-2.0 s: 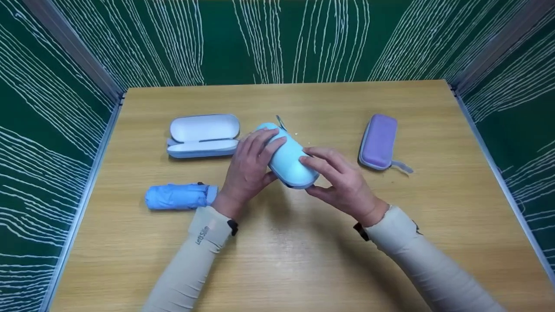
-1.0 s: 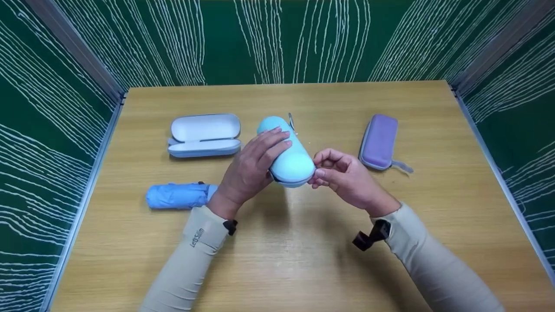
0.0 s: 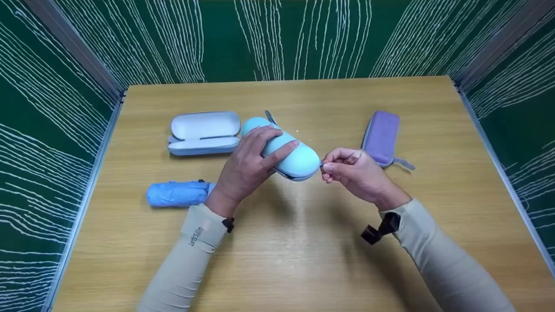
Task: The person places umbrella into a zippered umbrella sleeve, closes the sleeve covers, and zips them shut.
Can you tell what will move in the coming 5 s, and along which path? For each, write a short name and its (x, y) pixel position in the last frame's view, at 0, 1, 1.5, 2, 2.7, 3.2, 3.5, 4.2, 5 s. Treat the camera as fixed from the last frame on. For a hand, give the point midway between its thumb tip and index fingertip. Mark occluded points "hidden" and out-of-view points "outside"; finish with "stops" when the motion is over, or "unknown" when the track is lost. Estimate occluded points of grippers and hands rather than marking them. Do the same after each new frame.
turquoise zippered umbrella case: (281, 149) (275, 149) (276, 150) (280, 154) (285, 157) (287, 158) (289, 160) (294, 159) (311, 158)
left hand: (301, 154) (304, 146) (303, 147) (308, 148) (317, 157) (319, 155) (319, 156) (314, 154) (322, 165)
right hand: (336, 165) (331, 166) (334, 163) (336, 162) (341, 163) (345, 165) (344, 166) (338, 167) (357, 154)

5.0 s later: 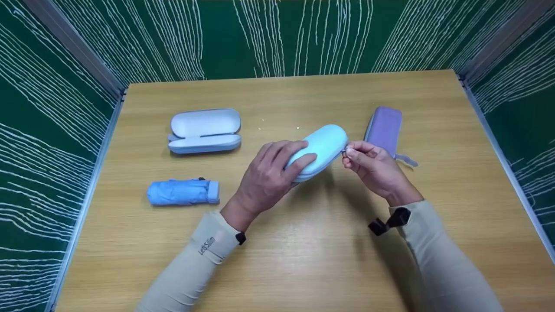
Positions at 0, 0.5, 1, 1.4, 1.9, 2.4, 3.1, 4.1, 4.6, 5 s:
turquoise zippered umbrella case: (310, 154) (311, 153) (309, 151) (312, 157) (305, 156) (295, 149) (290, 146) (281, 146) stops
left hand: (321, 161) (324, 159) (326, 157) (327, 161) (323, 160) (315, 155) (312, 152) (306, 149) (308, 144) (308, 145)
right hand: (358, 150) (347, 158) (345, 160) (352, 158) (348, 157) (347, 160) (341, 165) (343, 155) (339, 154) (330, 155)

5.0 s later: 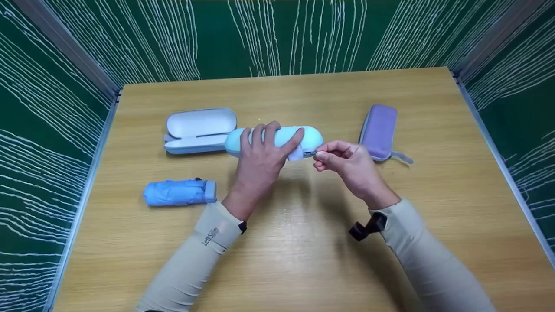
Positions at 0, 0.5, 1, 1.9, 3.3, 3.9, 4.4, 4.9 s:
turquoise zippered umbrella case: (274, 142) (274, 145) (277, 144) (297, 140) (300, 124) stops
folded blue umbrella: (179, 192) (179, 192) (179, 192) (179, 192) (179, 192) (179, 192) (180, 192) (187, 170)
left hand: (304, 143) (304, 145) (296, 142) (304, 145) (273, 154) (209, 189) (203, 189) (209, 168)
right hand: (326, 153) (323, 157) (324, 148) (317, 144) (312, 143) (318, 148) (318, 150) (324, 152)

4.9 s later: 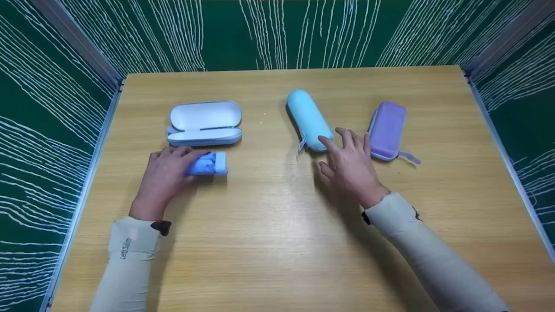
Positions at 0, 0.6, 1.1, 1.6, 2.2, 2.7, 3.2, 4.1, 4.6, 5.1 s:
blue zippered umbrella case: (205, 127) (205, 127) (204, 126) (204, 125) (206, 121) (207, 120) (207, 122) (205, 129) (205, 129) (220, 124)
folded blue umbrella: (191, 164) (194, 124) (206, 135) (206, 136) (207, 127) (207, 127) (207, 127) hidden hidden hidden
left hand: (213, 162) (214, 123) (227, 134) (231, 131) (226, 118) (227, 118) (228, 117) (229, 130) (226, 130) (240, 125)
right hand: (330, 150) (334, 150) (336, 150) (334, 153) (336, 155) (337, 157) (338, 158) (334, 160) (333, 161) (335, 156)

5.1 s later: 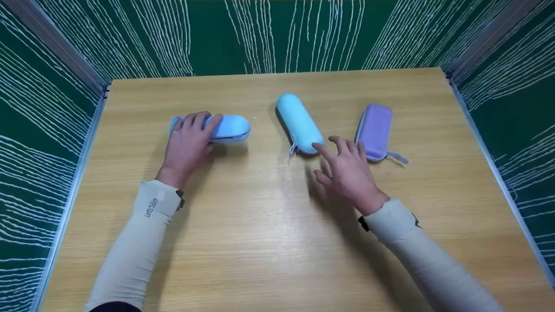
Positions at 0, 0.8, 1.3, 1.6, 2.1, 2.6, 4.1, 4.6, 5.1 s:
blue zippered umbrella case: (210, 129) (268, 135) (281, 142) (281, 143) (278, 148) (277, 152) (274, 156) stops
left hand: (230, 129) (287, 144) (296, 149) (296, 151) (295, 155) (297, 156) (304, 167) (305, 168) (303, 163)
right hand: (325, 158) (328, 145) (325, 151) (326, 158) (333, 159) (331, 165) (336, 162) stops

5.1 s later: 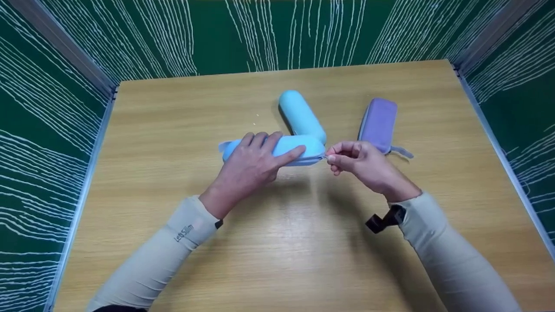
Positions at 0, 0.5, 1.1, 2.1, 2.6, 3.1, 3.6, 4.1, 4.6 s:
blue zippered umbrella case: (274, 152) (274, 150) (282, 145) (297, 145) (298, 144) (294, 157) (291, 159) (282, 157) (275, 155)
left hand: (303, 157) (308, 156) (296, 147) (301, 157) (306, 155) (305, 161) (303, 164) (297, 161) (293, 160)
right hand: (337, 158) (330, 156) (335, 149) (339, 147) (326, 155) (333, 151) (333, 157) (331, 161) (319, 163)

